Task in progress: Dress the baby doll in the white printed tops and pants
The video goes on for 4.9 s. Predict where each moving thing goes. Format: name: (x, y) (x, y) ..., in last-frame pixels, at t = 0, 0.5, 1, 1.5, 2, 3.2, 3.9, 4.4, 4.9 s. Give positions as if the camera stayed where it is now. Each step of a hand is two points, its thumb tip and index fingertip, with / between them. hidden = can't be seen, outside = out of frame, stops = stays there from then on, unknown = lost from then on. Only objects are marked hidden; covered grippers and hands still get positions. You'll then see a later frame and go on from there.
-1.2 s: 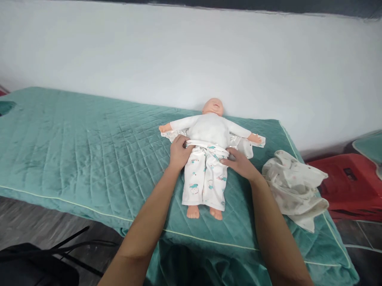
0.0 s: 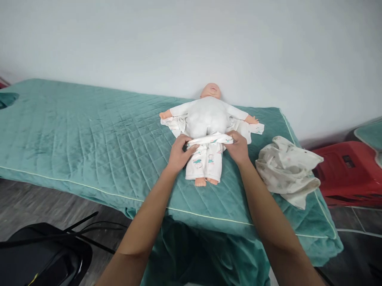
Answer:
white pants with teal print: (206, 156) (207, 165) (207, 174) (204, 196) outside hidden (85, 194) outside outside
left hand: (197, 146)/(193, 147) (199, 155)/(193, 162) (205, 190)/(201, 161) (196, 193)/(200, 178) (160, 236)/(151, 223) unknown
right hand: (222, 140)/(226, 143) (217, 157)/(222, 157) (214, 169)/(217, 168) (209, 200)/(215, 191) (223, 252)/(246, 229) unknown

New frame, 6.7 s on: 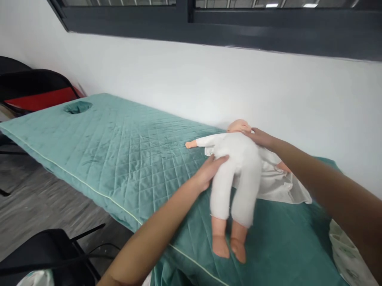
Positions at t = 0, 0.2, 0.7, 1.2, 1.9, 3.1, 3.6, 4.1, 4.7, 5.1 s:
baby doll: (238, 159) (211, 147) (183, 138) (185, 140) stops
white top with teal print: (275, 183) (275, 183) (275, 183) (252, 174) (315, 223) (346, 274) (335, 270) outside outside outside
left hand: (230, 156)/(231, 154) (200, 145)/(205, 148) (171, 137)/(176, 146) (207, 161)/(212, 152) (326, 196)/(324, 182) outside outside/(314, 273) (242, 284)/(241, 282) (39, 280)/(28, 280) outside
right hand: (240, 131)/(247, 131) (218, 125)/(227, 124) (196, 122)/(201, 119) (259, 156)/(264, 158) outside unknown

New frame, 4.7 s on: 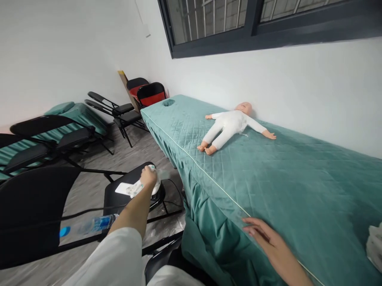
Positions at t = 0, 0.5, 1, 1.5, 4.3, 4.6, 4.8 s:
white top with teal print: (153, 180) (148, 184) (139, 188) (136, 186) (153, 180) stops
left hand: (155, 170)/(152, 169) (149, 182)/(141, 182) (159, 185)/(159, 182) (154, 181)/(155, 180) (344, 218)/(338, 201) (230, 284)/(225, 284) (236, 267)/(234, 270)
right hand: (250, 227)/(243, 222) (250, 235)/(243, 233) (242, 239)/(236, 240) (239, 252)/(234, 254) unknown

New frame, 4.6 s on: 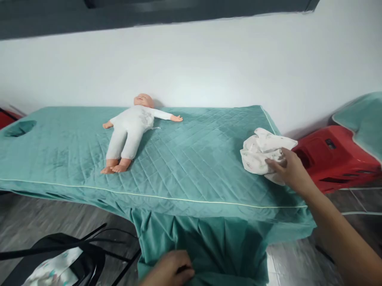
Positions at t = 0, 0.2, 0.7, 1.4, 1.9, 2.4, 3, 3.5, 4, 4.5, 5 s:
cream top with faint print: (259, 153) (256, 153) (204, 147) (195, 152) (203, 148) (198, 147) (197, 150) (200, 150) (201, 150) (195, 137) (218, 135)
cream pants with faint print: (275, 155) (272, 153) (224, 144) (215, 137) (246, 126) (235, 146) (224, 167) (247, 165) (278, 161) stops
left hand: (194, 273)/(192, 277) (191, 257)/(192, 260) unknown
right hand: (266, 158)/(274, 147) (260, 154)/(265, 150) (208, 146)/(206, 137) (200, 139)/(202, 136) (238, 126)/(243, 120) unknown

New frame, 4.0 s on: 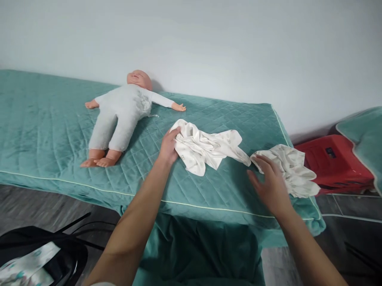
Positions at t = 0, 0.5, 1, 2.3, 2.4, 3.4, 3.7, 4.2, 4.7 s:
cream top with faint print: (204, 147) (200, 134) (229, 137) (212, 134) stops
left hand: (181, 126)/(183, 127) (195, 115)/(197, 112) (166, 115)/(164, 108) (202, 120)/(198, 110) (202, 119)/(197, 110) (205, 139)/(196, 129) (193, 147)/(193, 137) (168, 131)/(168, 128) (163, 128)/(162, 124)
right hand: (250, 170)/(253, 156) (220, 116)/(210, 111) (309, 127)/(290, 112) (217, 123)/(226, 112) (216, 122)/(224, 112) (211, 145)/(220, 134) (208, 168)/(213, 152) (185, 117)/(193, 111) (187, 115)/(186, 107)

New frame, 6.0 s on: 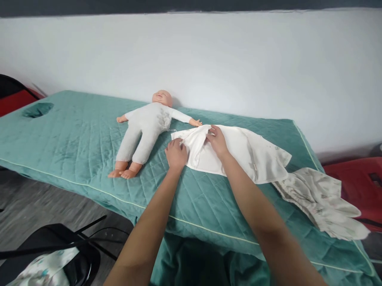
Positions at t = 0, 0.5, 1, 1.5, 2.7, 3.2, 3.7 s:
cream top with faint print: (236, 153) (229, 152) (230, 151) (231, 152) (208, 146) stops
left hand: (182, 145)/(183, 140) (181, 145)/(183, 141) (181, 146)/(183, 142) (180, 147)/(182, 142) (162, 178)/(161, 165) (122, 138)/(123, 130) (136, 125)/(144, 130)
right hand: (208, 135)/(210, 126) (260, 144)/(256, 135) (270, 138)/(274, 134) (285, 142)/(288, 135) unknown

